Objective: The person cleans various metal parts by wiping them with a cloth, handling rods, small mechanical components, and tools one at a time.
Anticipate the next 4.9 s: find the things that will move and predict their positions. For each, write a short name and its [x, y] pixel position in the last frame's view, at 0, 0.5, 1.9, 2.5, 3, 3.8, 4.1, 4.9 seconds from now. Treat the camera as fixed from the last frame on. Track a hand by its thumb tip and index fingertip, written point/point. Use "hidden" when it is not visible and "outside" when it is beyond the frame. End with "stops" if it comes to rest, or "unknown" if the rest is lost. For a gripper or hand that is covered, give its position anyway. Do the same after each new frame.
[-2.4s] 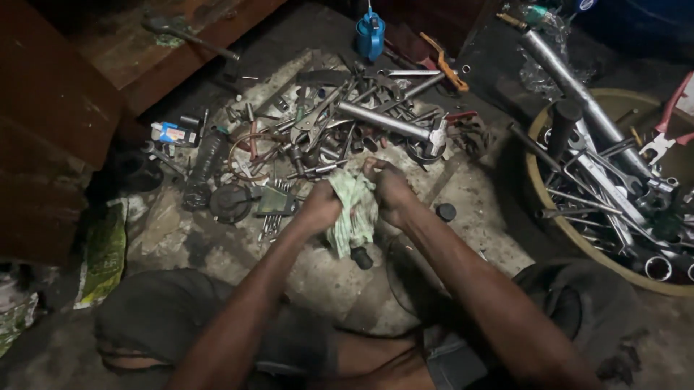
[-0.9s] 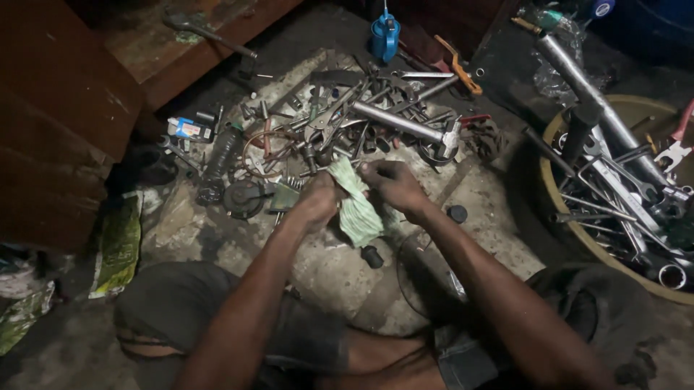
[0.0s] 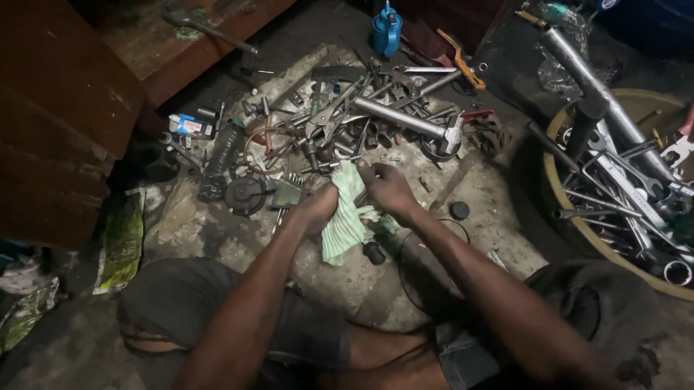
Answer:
light green cloth: [345, 214] [349, 205] [343, 213] [344, 195] [358, 203] [362, 201] [343, 186] [338, 190]
bunch of thin metal rods: [361, 196] [368, 190] [367, 196] [389, 155] hidden hidden hidden hidden
left hand: [349, 173]/[367, 192] [336, 168]/[361, 181] [345, 185]/[349, 189] [322, 159]/[344, 167] [358, 189]/[364, 182] [356, 191]/[352, 182] [308, 156]/[328, 151] [309, 158]/[331, 159]
right hand: [362, 165]/[365, 177] [374, 167]/[369, 179] [368, 182]/[361, 202] [391, 152]/[381, 150] [373, 170]/[361, 173] [397, 151]/[387, 151] [520, 100]/[496, 109] [654, 111]/[658, 114]

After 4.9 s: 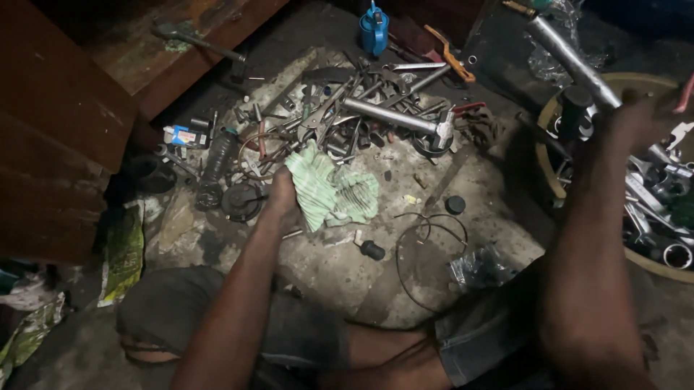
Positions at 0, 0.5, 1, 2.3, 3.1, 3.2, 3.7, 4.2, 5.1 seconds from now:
light green cloth: [329, 188] [281, 165] [247, 171] [284, 168] [307, 166] [308, 167] [306, 167] [306, 169] [318, 174]
pair of short metal rods: hidden hidden [347, 175] [365, 181] [350, 176] [352, 177] [333, 174] [339, 181] [351, 194]
left hand: [298, 158]/[320, 158] [252, 139]/[288, 137] [204, 129]/[229, 129] [258, 160]/[276, 150] [309, 163]/[322, 160] [307, 162]/[319, 156] [297, 168]/[304, 167] [308, 164]/[302, 152] [317, 168]/[327, 164]
right hand: [645, 92]/[650, 95] [477, 97]/[479, 89] [357, 191]/[355, 180] [365, 174]/[366, 181] [329, 199]/[343, 177] [333, 189]/[341, 169] [346, 171]/[341, 175] [347, 180]/[344, 179] [356, 190]/[353, 189]

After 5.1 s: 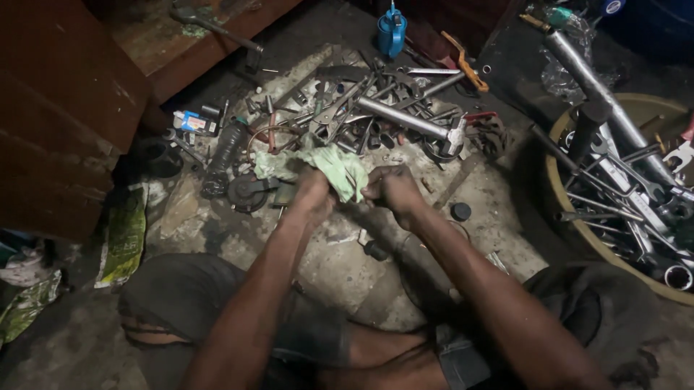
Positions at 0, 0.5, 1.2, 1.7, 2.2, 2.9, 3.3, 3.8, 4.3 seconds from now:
light green cloth: [331, 170] [325, 168] [333, 170] [326, 166] [345, 176] [316, 167] [292, 160] [294, 165] [310, 169]
pair of short metal rods: [363, 192] hidden hidden [378, 177] [369, 168] hidden hidden hidden hidden
left hand: [331, 164]/[340, 161] [315, 151]/[325, 148] [332, 160]/[343, 156] [326, 167]/[328, 155] [338, 172]/[344, 165] [309, 158]/[325, 151] [258, 133]/[293, 130] [264, 143]/[288, 135] [290, 149]/[312, 146]
right hand: [370, 188]/[367, 187] [370, 190]/[363, 189] [363, 193]/[355, 185] [361, 173]/[369, 163] [386, 177]/[383, 167] [521, 139]/[525, 137] [391, 188]/[395, 177] [367, 197]/[362, 182] [382, 190]/[377, 181]

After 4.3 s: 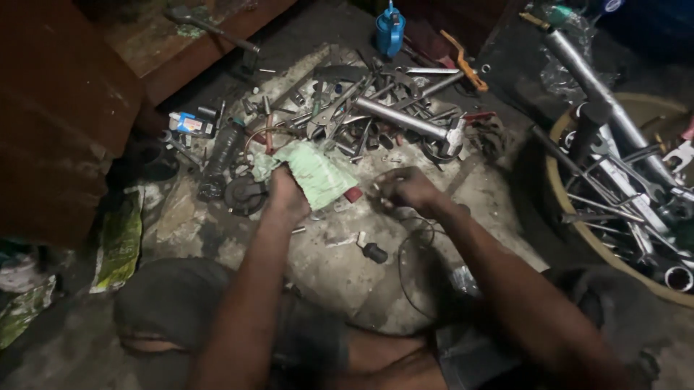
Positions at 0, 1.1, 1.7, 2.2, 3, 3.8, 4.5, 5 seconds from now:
light green cloth: [312, 173] [332, 178] [338, 177] [340, 179] [335, 176] [326, 177] [325, 178] [331, 177]
left hand: [292, 154]/[315, 151] [339, 186]/[347, 183] [346, 179]/[348, 176] [348, 192]/[352, 186] [327, 168]/[332, 165] [318, 167]/[333, 163] [320, 171]/[332, 163] [330, 166]/[351, 164]
right hand: [385, 194]/[379, 185] [372, 191]/[367, 186] [371, 190]/[370, 173] [376, 193]/[374, 178] [387, 196]/[383, 203] [386, 243]/[383, 234] [592, 131]/[619, 149] [444, 176]/[448, 153]

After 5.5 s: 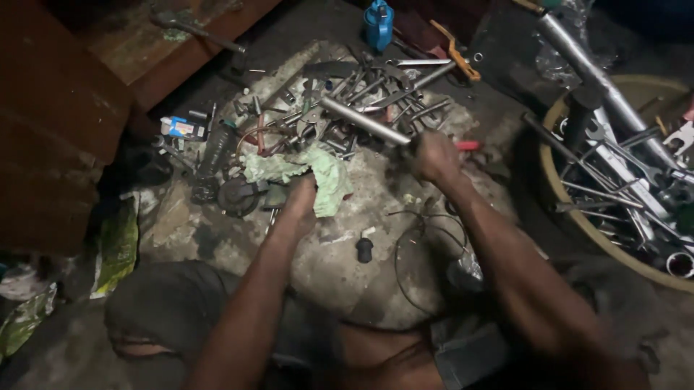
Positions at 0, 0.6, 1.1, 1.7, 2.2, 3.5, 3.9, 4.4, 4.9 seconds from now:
light green cloth: [321, 177] [318, 180] [319, 177] [317, 183] [303, 178] [357, 179] [359, 159] [354, 168] [338, 195]
steel hammer: [380, 128] [356, 137] [404, 136] [363, 155] [356, 184] [356, 248] stops
red-handled metal tool: [463, 146] [385, 194] [385, 203] [386, 215] [439, 174] [395, 208] [355, 216] [391, 199] [397, 207]
left hand: [323, 172]/[341, 170] [308, 167]/[327, 165] [313, 172]/[332, 170] [345, 191]/[354, 188] [306, 180]/[310, 171] [355, 152]/[349, 182] [342, 135]/[359, 147] [359, 141]/[353, 159] [351, 162]/[343, 144]
right hand: [407, 154]/[419, 151] [386, 123]/[394, 136] [383, 176]/[390, 137] [337, 183]/[355, 179] [461, 100]/[473, 110] [366, 137]/[371, 152] [393, 125]/[376, 132] [367, 120]/[374, 127] [355, 187]/[354, 159]

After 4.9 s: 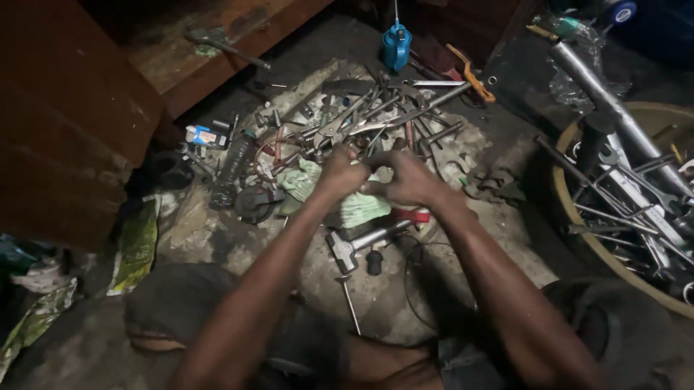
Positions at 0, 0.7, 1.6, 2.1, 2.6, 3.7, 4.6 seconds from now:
light green cloth: [349, 200] [352, 193] [335, 190] [327, 200] [352, 205] [370, 207] [370, 207]
red-handled metal tool: [406, 214] [400, 221] [398, 144] [344, 166] [346, 143] [358, 128] [382, 111]
left hand: [363, 170]/[356, 153] [357, 178]/[353, 182] [337, 186]/[351, 181] [359, 215]/[357, 206] [369, 201]/[374, 188] [360, 194]/[359, 179] [369, 150]/[368, 158]
right hand: [365, 193]/[366, 167] [393, 189]/[399, 172] [371, 172]/[378, 169] [366, 211]/[371, 181] [372, 179]/[373, 172] [376, 163]/[373, 155] [396, 143]/[395, 151]

